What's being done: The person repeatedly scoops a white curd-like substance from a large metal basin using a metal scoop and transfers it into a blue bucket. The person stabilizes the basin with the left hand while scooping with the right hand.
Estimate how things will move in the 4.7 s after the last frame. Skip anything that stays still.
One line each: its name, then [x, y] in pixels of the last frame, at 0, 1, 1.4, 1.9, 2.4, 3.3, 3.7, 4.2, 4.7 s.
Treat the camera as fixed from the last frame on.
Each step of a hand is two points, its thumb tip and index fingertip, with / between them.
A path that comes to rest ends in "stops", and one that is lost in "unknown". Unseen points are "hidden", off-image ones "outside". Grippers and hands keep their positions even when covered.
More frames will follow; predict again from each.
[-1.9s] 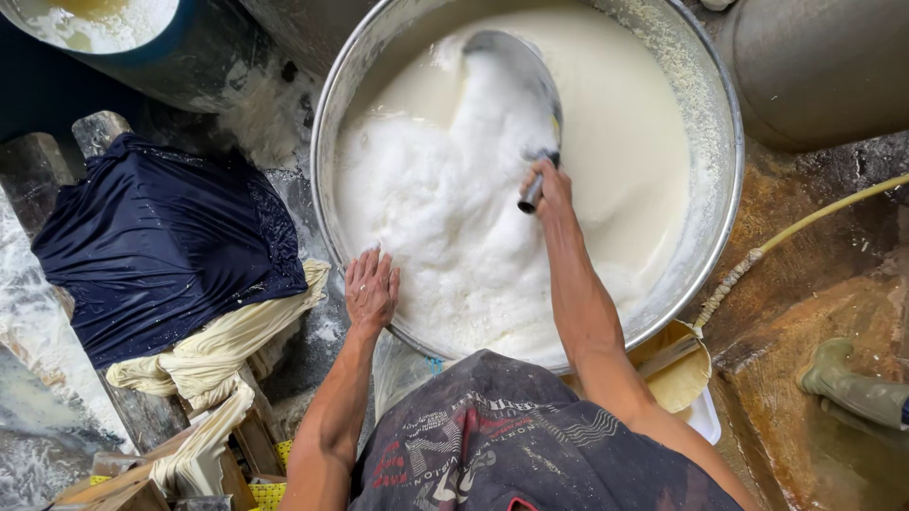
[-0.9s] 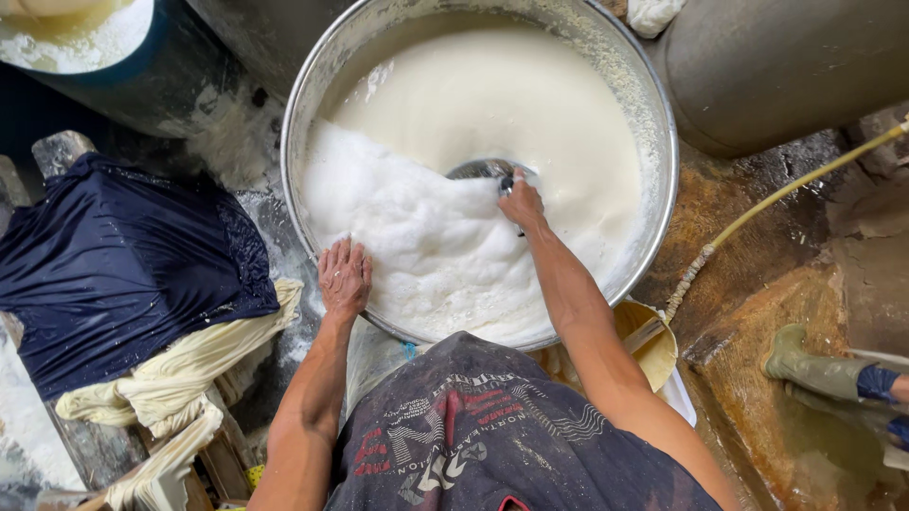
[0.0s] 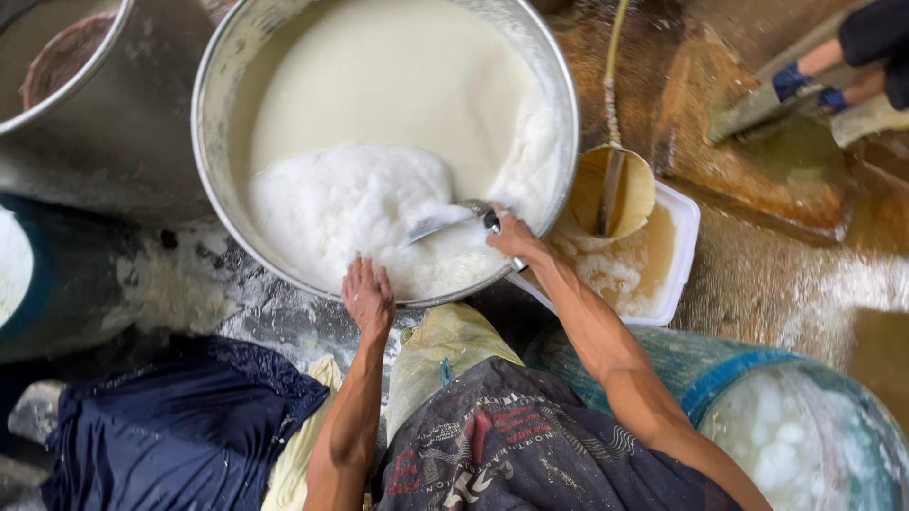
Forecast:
wide metal scoop with short handle: [452, 220] [815, 464] [773, 504] [749, 462] [779, 464] [545, 196] [705, 241] [835, 499] [753, 454]
left hand: [381, 266]/[365, 251] [713, 437]/[735, 431] [725, 470]/[743, 463] [730, 471]/[750, 458] [639, 346]/[637, 319] [442, 225]/[450, 220] [555, 249]/[555, 238] [739, 460]/[763, 443] [737, 452]/[749, 434]
right hand: [488, 237]/[494, 198] [757, 502]/[766, 502] [714, 510]/outside [694, 496]/[692, 502] outside [569, 268]/[570, 276] [672, 299]/[684, 295] outside [698, 466]/[695, 472]

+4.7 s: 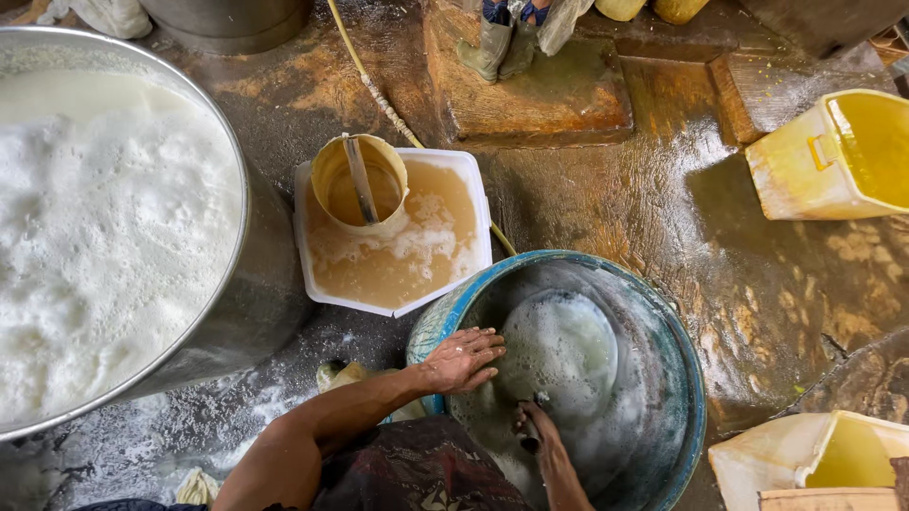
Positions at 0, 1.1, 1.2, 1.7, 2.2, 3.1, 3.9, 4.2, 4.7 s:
wide metal scoop with short handle: [558, 358] [325, 267] [279, 257] [224, 173] [600, 334] [580, 340] [319, 237] [231, 208] [87, 86]
left hand: [493, 372]/[502, 349] [174, 351]/[141, 331] [168, 349]/[134, 329] [222, 334]/[201, 307] [452, 380]/[464, 355] [427, 329]/[428, 302] [43, 399]/outside [47, 395]/outside [75, 400]/[11, 432]
right hand: [520, 395]/[518, 402] [368, 335]/[375, 344] [331, 320]/[340, 331] [291, 257]/[293, 250] [568, 388]/[576, 387] [549, 394]/[545, 406] [359, 301]/[360, 311] [283, 262]/[288, 265] [146, 111]/[147, 89]

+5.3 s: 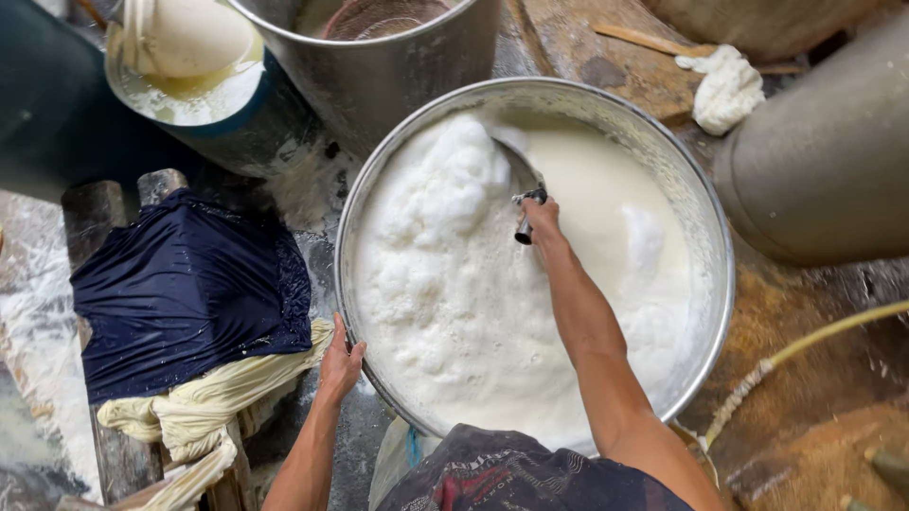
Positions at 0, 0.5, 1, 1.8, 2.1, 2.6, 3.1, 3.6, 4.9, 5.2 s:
wide metal scoop with short handle: [517, 170] [474, 214] [567, 290] [582, 271] [535, 192] [453, 194] [513, 254] [609, 332] [449, 193] [470, 229]
left hand: [363, 345]/[334, 313] [368, 341]/[335, 309] [375, 333]/[342, 299] [368, 342]/[338, 311] [362, 345]/[332, 316] [363, 345]/[332, 316] [376, 330]/[342, 298] [383, 333]/[347, 300] [369, 343]/[336, 314] [372, 336]/[339, 308]
right hand: [520, 197]/[528, 193] [488, 247]/[511, 203] [575, 332]/[613, 298] [567, 324]/[566, 334] [538, 240]/[540, 246] [469, 225]/[496, 184] [523, 290]/[553, 248] [613, 392]/[631, 379] [473, 226]/[498, 191] [484, 262]/[505, 219]

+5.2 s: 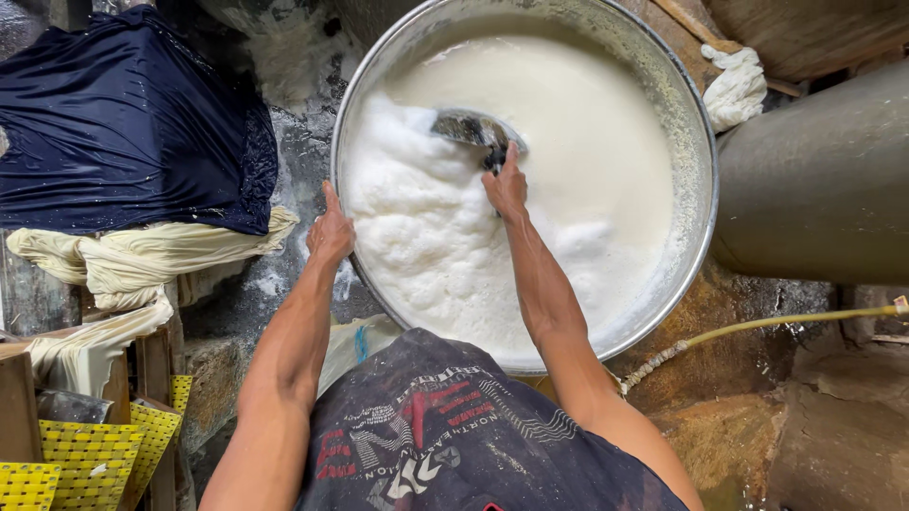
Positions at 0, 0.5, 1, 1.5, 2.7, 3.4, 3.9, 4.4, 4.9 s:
wide metal scoop with short handle: [479, 133] [552, 213] [579, 275] [561, 154] [526, 186] [581, 265] [559, 133] [477, 82] [501, 165]
right hand: [484, 172]/[515, 134] [548, 255]/[589, 231] [557, 323]/[564, 320] [543, 200]/[539, 209] [524, 219]/[563, 193] [556, 318]/[554, 320] [543, 178]/[540, 185] [487, 125]/[518, 102] [503, 204]/[538, 168]

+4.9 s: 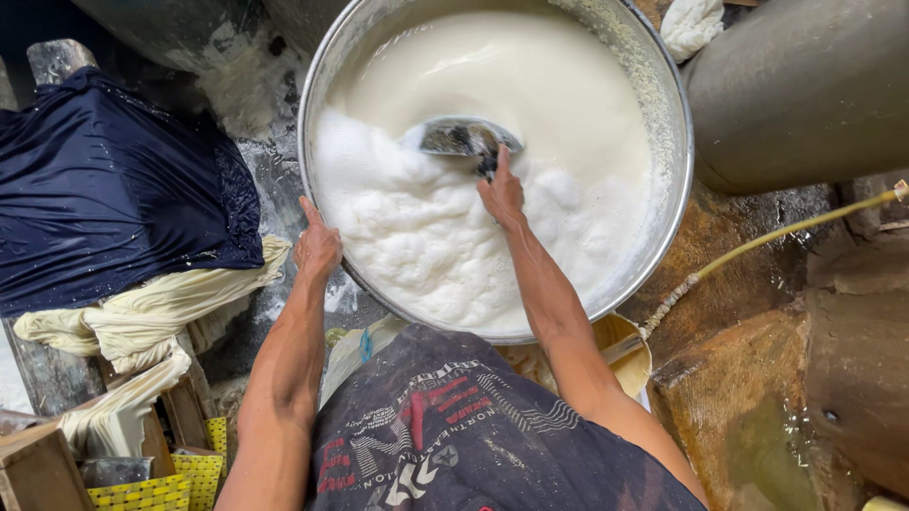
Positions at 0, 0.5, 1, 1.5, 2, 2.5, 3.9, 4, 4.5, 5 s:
wide metal scoop with short handle: [469, 141] [551, 211] [545, 192] [486, 55] [444, 92] [525, 155] [534, 320] [565, 424] outside outside
left hand: [336, 230]/[294, 194] [342, 227]/[301, 190] [336, 234]/[298, 201] [326, 238]/[285, 207] [322, 239]/[281, 205] [333, 227]/[289, 191] [405, 353]/[416, 327] [427, 404]/[447, 385] outside outside
right hand: [480, 179]/[505, 135] [554, 263]/[587, 240] [528, 251]/[528, 255] [495, 111]/[500, 110] [464, 124]/[487, 85] [529, 186]/[559, 156] [480, 447]/[495, 431] [493, 499]/[521, 493] outside outside

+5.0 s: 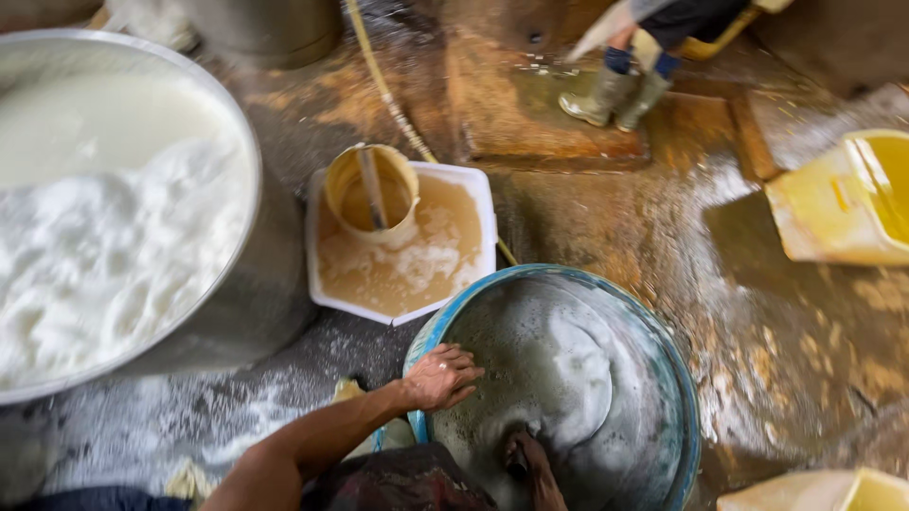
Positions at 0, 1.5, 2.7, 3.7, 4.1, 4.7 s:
wide metal scoop with short handle: [558, 375] [278, 247] [613, 404] [539, 327] [389, 265] [294, 167]
left hand: [469, 393]/[479, 372] [161, 350]/[136, 334] [476, 415]/[486, 385] [289, 319]/[271, 288] [196, 350]/[172, 327] [202, 339]/[175, 317]
right hand: [515, 429]/[510, 439] [332, 303]/[342, 310] [581, 451]/[578, 455] [555, 411]/[547, 420] [428, 339]/[427, 352] [344, 243]/[348, 240]

